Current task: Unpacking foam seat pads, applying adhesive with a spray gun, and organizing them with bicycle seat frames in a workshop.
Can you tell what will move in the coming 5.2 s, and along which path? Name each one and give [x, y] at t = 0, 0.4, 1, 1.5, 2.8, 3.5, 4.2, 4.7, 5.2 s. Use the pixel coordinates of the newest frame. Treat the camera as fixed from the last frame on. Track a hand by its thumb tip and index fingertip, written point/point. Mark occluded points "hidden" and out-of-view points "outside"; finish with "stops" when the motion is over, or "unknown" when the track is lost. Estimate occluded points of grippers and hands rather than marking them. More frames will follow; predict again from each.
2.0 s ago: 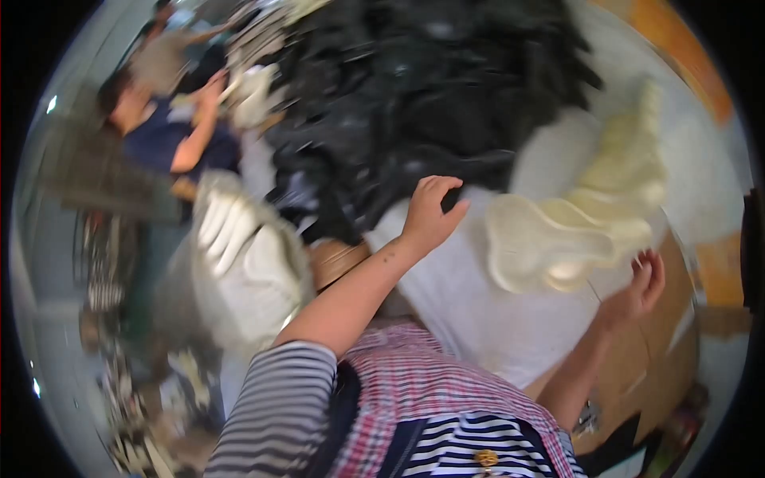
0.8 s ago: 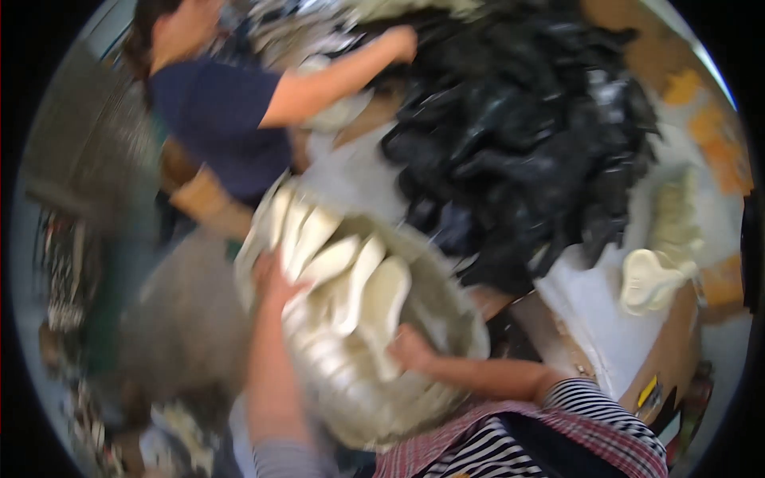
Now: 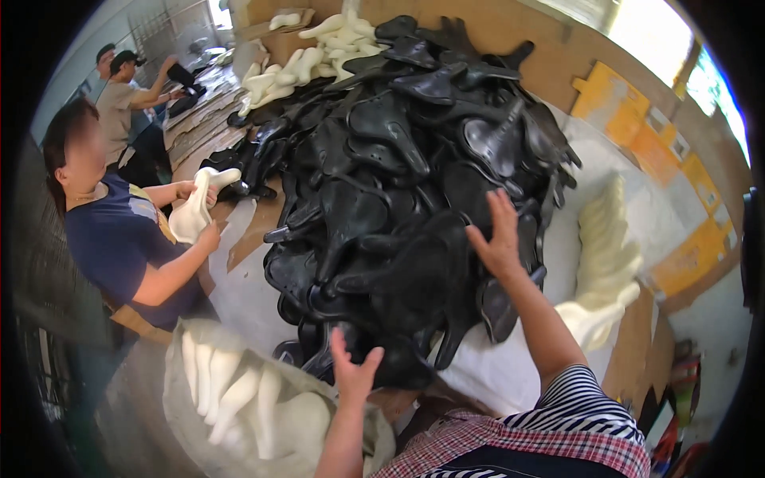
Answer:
pile of black bicycle seat frames: [406, 203] [406, 211] [395, 193] [381, 202] [426, 184] [381, 185] [389, 195] [379, 189] [408, 196]
left hand: [378, 352]/[335, 329] [379, 271]/[340, 273] [291, 193]/[264, 207] [256, 188]/[241, 209] [369, 118]/[391, 99] [316, 121]/[300, 110] [352, 145]/[337, 121] [314, 154]/[294, 135] [373, 139]/[363, 113]

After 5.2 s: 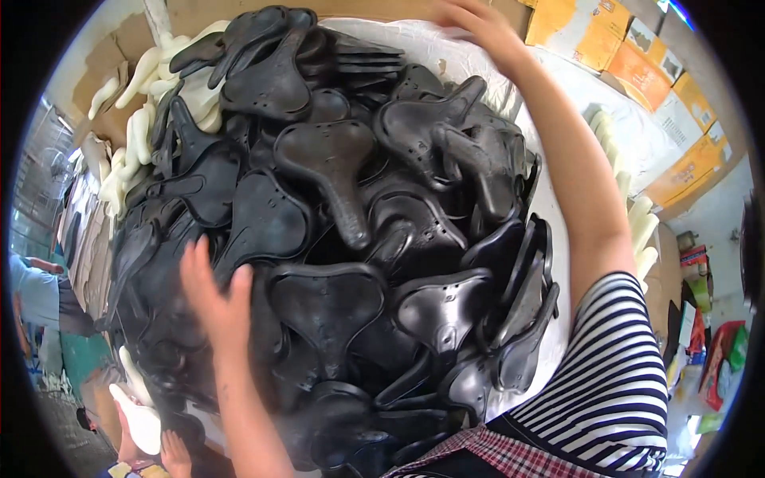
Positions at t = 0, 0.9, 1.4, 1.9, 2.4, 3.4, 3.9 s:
pile of black bicycle seat frames: [335, 245] [354, 226] [333, 236] [345, 228] [306, 246] [293, 269] [335, 244]
left hand: [243, 271]/[203, 240] [269, 297]/[265, 271] [187, 323]/[191, 319] [314, 221]/[298, 169] [248, 261]/[233, 220] [126, 292]/[104, 278] [397, 154]/[352, 141]
right hand: [443, 11]/[431, 11] [391, 146]/[394, 116] [217, 203]/[215, 196] [467, 114]/[455, 92] [454, 123]/[444, 104] [227, 139]/[231, 113] [482, 194]/[500, 190]

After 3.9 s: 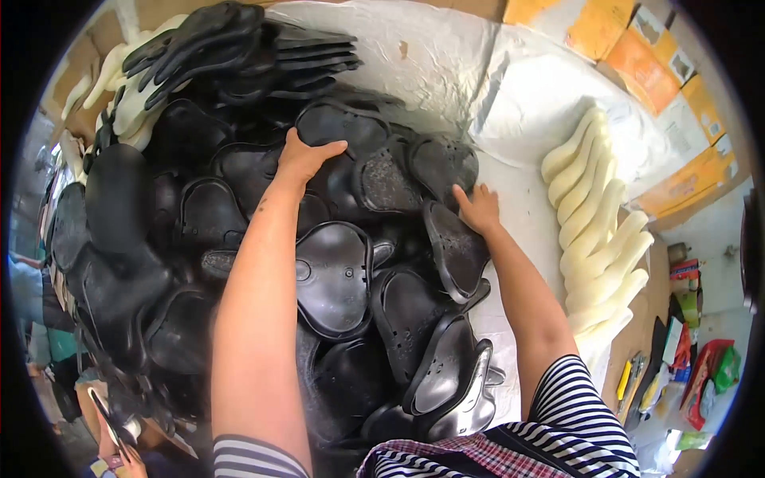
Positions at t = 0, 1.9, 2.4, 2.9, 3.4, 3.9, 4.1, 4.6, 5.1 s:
pile of black bicycle seat frames: [281, 245] [259, 314] [249, 302] [263, 298] [273, 319] [246, 317] [239, 330] [240, 388] [273, 413]
left hand: [343, 147]/[299, 131] [282, 454]/[271, 450] [275, 460]/[275, 452] [280, 468]/[276, 459] [272, 454]/[277, 445] [287, 469]/[270, 464] [272, 453]/[255, 456] outside outside
right hand: [452, 190]/[475, 185] [239, 302]/[260, 252] [338, 170]/[345, 119] [321, 188]/[347, 175] [255, 242]/[262, 198] [407, 446]/[393, 416] [276, 440]/[251, 419] [213, 330]/[208, 313] outside

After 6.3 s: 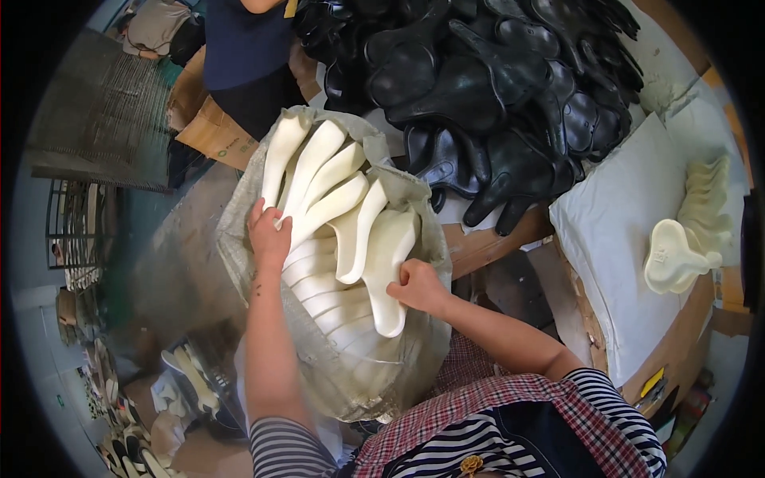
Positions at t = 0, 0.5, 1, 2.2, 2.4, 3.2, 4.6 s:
loose bunch of foam seat pads: [335, 209] [335, 199] [340, 208] [346, 251] [362, 266] [730, 328] [711, 267]
left hand: [288, 219]/[279, 219] [292, 196]/[269, 179] [323, 242]/[312, 246] [302, 255]/[291, 255] [299, 310]/[285, 299] [710, 336]/[701, 345] [712, 274]/[716, 265]
right hand: [390, 290]/[403, 287] [347, 257]/[362, 258] [397, 244]/[398, 251] [403, 310]/[415, 286] [449, 335]/[453, 291] unknown

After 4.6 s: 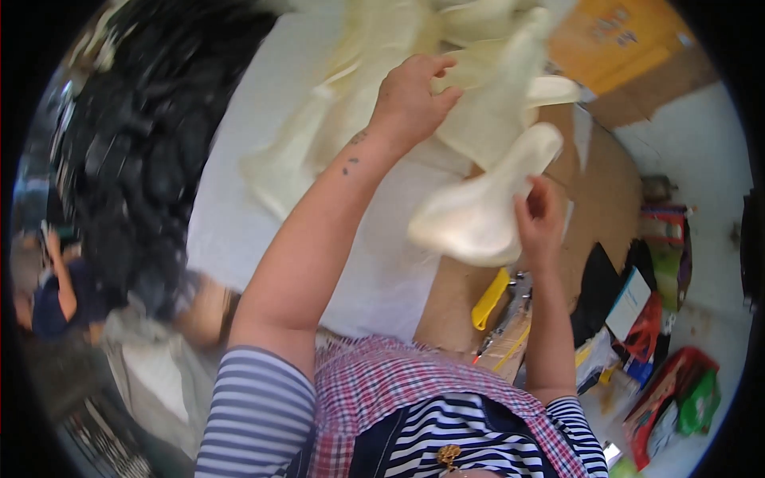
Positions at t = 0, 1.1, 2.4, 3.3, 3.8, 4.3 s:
woven sack: [155, 382] hidden [174, 401] [166, 371] stops
loose bunch of foam seat pads: [460, 78] hidden [446, 86] stops
long stack of foam seat pads: [198, 400] [198, 400] [198, 400] [200, 407] [166, 398] [124, 172]
cream foam seat pad: [484, 209] hidden [468, 173] stops
left hand: [446, 91]/[442, 71] [308, 375]/[305, 374] [230, 439]/[232, 431] [185, 393]/[171, 366] [168, 407]/[146, 390] [120, 191]/[101, 198]
right hand: [520, 199]/[530, 180] [292, 294]/[298, 290] [251, 401]/[251, 394] [212, 402]/[219, 381] [150, 400]/[139, 377] [110, 103]/[106, 71]

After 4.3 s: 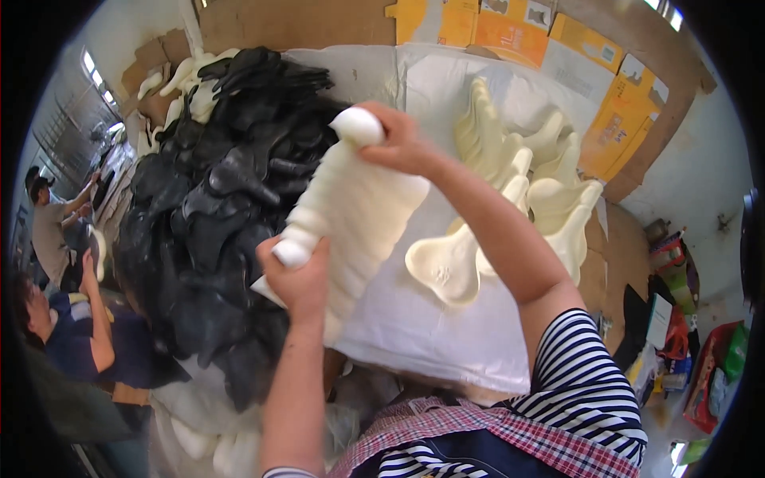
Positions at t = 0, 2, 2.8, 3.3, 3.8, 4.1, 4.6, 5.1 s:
long stack of foam seat pads: [347, 221] [394, 197] stops
short stack of foam seat pads: [203, 436] [240, 433] [235, 469] [242, 465] [421, 325] [431, 314] [380, 308] [350, 319]
cream foam seat pad: hidden hidden [277, 465] [256, 440] [481, 271] [512, 267] [445, 254] [445, 254]
few nested foam seat pads: hidden hidden hidden hidden hidden [447, 291] [425, 277] [501, 296]
left hand: [326, 239]/[287, 239] [211, 384]/[198, 374] [223, 472]/[211, 467] outside/[214, 474] [415, 319]/[377, 306] [414, 288]/[370, 275] [354, 287]/[354, 284] [329, 300]/[328, 285]
right hand: [360, 151]/[351, 117] [264, 423]/[271, 426] [252, 451]/[264, 442] [247, 458]/[236, 430] [498, 264]/[486, 239] [550, 222]/[556, 209] [411, 293]/[452, 244] [534, 275]/[543, 233]

